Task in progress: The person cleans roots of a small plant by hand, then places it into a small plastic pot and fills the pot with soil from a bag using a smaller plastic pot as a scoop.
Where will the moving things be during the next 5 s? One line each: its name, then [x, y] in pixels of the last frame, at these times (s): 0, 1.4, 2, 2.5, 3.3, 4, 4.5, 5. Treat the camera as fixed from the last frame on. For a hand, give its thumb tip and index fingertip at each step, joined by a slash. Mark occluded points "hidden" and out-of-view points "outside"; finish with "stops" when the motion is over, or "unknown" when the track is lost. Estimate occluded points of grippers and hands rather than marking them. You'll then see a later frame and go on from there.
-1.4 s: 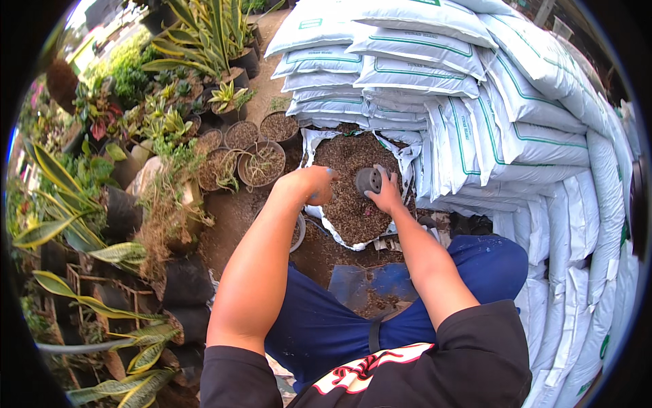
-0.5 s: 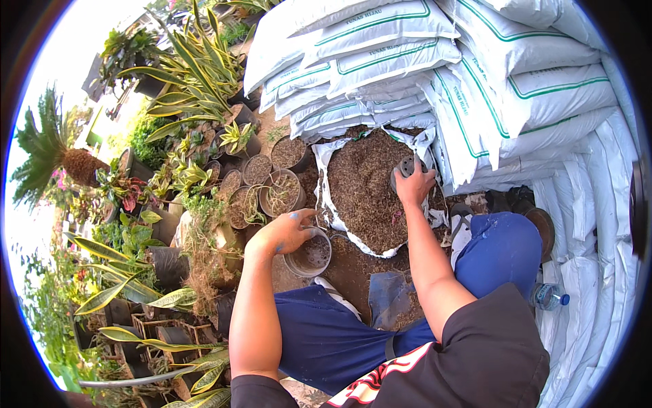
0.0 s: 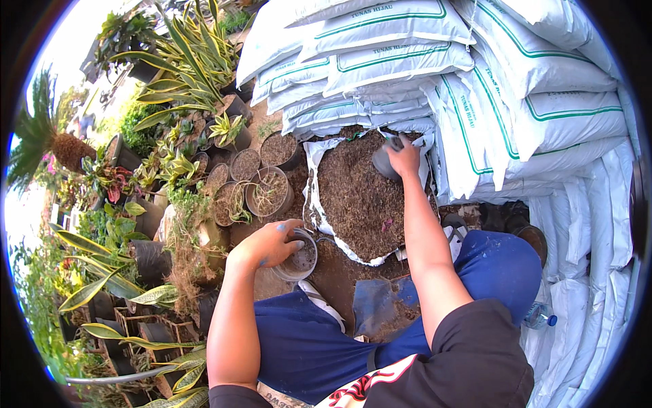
small dark plastic pot: [388, 160] [394, 170] [380, 186] [363, 182] [353, 206] [355, 174] [367, 172] [342, 198]
left hand: [301, 245]/[301, 222] [299, 248]/[299, 225] [305, 248]/[303, 229] [304, 249]/[305, 229] [304, 248]/[308, 228] [298, 237]/[299, 214] [302, 231]/[302, 211] [302, 246]/[303, 225]
right hand: [383, 148]/[398, 134] [388, 160]/[405, 145] [373, 182]/[391, 156] [363, 193]/[369, 162] [352, 221]/[354, 192] [341, 175]/[350, 155] [354, 161]/[366, 154] [344, 211]/[340, 185]

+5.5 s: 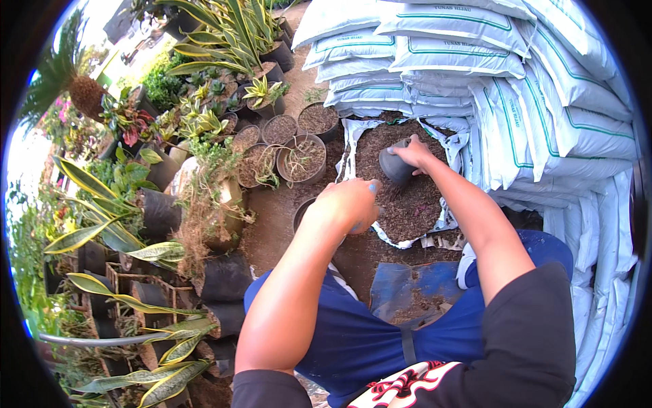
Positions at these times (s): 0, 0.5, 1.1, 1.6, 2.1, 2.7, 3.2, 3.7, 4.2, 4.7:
small dark plastic pot: [397, 163] [396, 193] [400, 168] [422, 127] [384, 133] [381, 156] [436, 143] [400, 151] [408, 171] [403, 196]
left hand: [374, 214]/[373, 189] [357, 220]/[359, 200] [355, 203]/[362, 188] [360, 197]/[357, 180] [345, 202]/[343, 187] [348, 202]/[344, 189] [342, 198]/[339, 187] [332, 202]/[328, 190] [344, 201]/[342, 185] [329, 214]/[329, 198]
right hand: [389, 150]/[411, 140] [399, 211]/[389, 187] [379, 167]/[386, 152] [416, 109]/[426, 117] [372, 124]/[388, 120] [381, 171]/[375, 151] [440, 122]/[445, 128] [386, 141]/[390, 138] [408, 178]/[395, 148] [405, 216]/[394, 207]

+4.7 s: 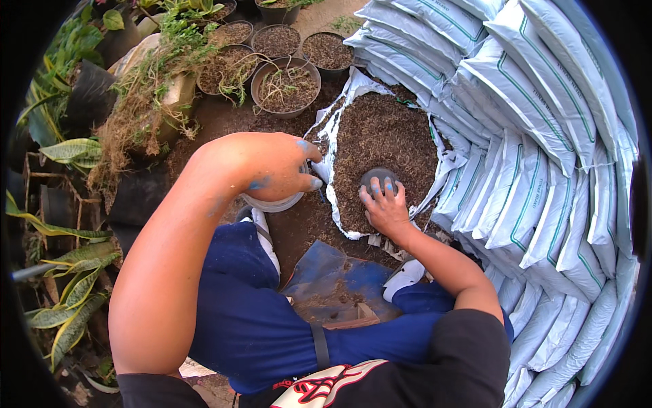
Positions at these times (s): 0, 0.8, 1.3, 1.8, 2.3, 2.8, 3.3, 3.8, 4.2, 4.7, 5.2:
small dark plastic pot: [379, 184] [432, 152] [413, 167] [397, 158] [395, 174] [415, 164] [346, 142] [293, 145] [291, 141] [292, 135] [297, 136]
left hand: [306, 184]/[310, 158] [361, 187]/[362, 160] [341, 181]/[346, 154] [343, 172]/[347, 147] [354, 178]/[354, 152] [387, 187]/[387, 155] [272, 202]/[266, 166] [227, 215]/[228, 180] [226, 209]/[226, 175] [224, 205]/[224, 171] [227, 203]/[228, 169]
right hand: [370, 205]/[364, 190] [442, 147]/[445, 142] [398, 165]/[426, 159] [384, 153]/[411, 159] [413, 159]/[411, 158] [430, 167]/[422, 159] [366, 144]/[362, 132] [299, 149]/[315, 121] [291, 149]/[307, 116] stops

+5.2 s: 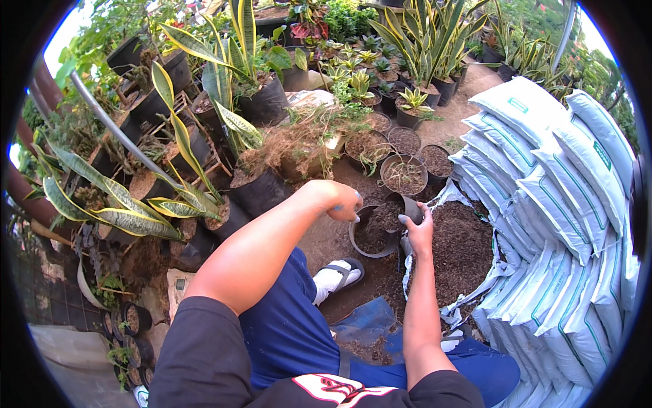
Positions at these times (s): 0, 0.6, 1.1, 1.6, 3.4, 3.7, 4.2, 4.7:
small dark plastic pot: [402, 211] [401, 216] [407, 211] [413, 216] [401, 208] [400, 210] [397, 214] [443, 210]
right hand: [399, 219]/[413, 204] [397, 222]/[412, 205] [400, 221]/[415, 207] [410, 222]/[425, 210] [399, 224]/[416, 212] [396, 227]/[411, 214] [393, 235]/[404, 219] [439, 220]/[457, 217]

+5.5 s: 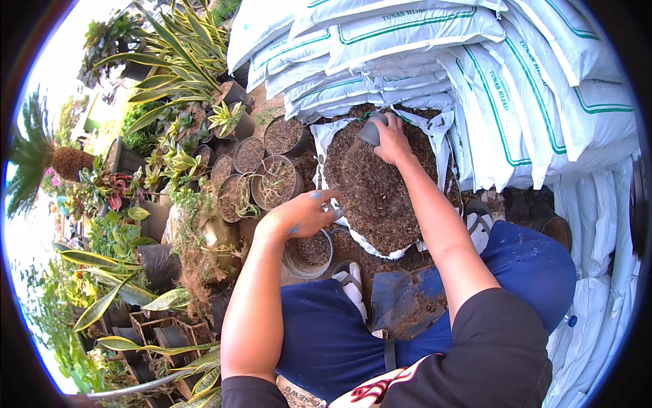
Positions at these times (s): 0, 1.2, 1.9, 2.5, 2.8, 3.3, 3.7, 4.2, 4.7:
small dark plastic pot: [374, 130] [410, 153] [384, 145] [430, 152] [404, 138] [392, 126] [410, 112] [369, 126] [364, 134]
left hand: [336, 214]/[336, 193] [348, 184]/[330, 157] [362, 155]/[358, 157] [352, 160]/[332, 154] [366, 160]/[346, 150] [348, 150]/[342, 145] [357, 127]/[347, 120] [363, 139]/[361, 137] [355, 192]/[344, 176]
right hand: [379, 148]/[375, 119] [399, 173]/[411, 140] [390, 169]/[384, 133] [421, 170]/[438, 140] [398, 160]/[408, 126] [402, 152]/[397, 114] [408, 124]/[425, 97] [378, 146]/[371, 109] [379, 160]/[366, 117]

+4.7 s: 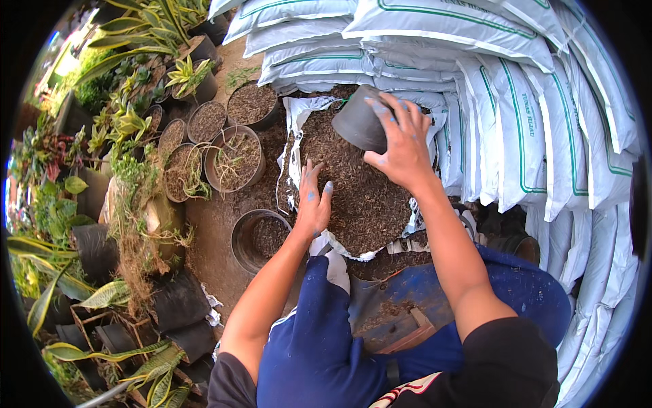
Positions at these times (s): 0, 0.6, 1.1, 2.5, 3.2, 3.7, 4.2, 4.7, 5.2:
small dark plastic pot: [365, 120] [407, 144] [388, 125] [395, 176] [406, 112] [382, 125] [416, 145] [388, 129] [400, 108]
left hand: [333, 183]/[322, 163] [356, 146]/[342, 134] [340, 139]/[334, 131] [369, 185]/[360, 153] [351, 131]/[338, 117] [333, 121]/[346, 130] [352, 143]/[330, 137] [352, 131]/[340, 130] [339, 126]/[326, 120]
right hand: [373, 153]/[374, 102] [397, 156]/[425, 138] [392, 148]/[400, 109] [385, 201]/[388, 174] [397, 129]/[413, 102] [389, 148]/[385, 110] [401, 163]/[421, 133] [385, 150]/[397, 115] [395, 127]/[410, 97]

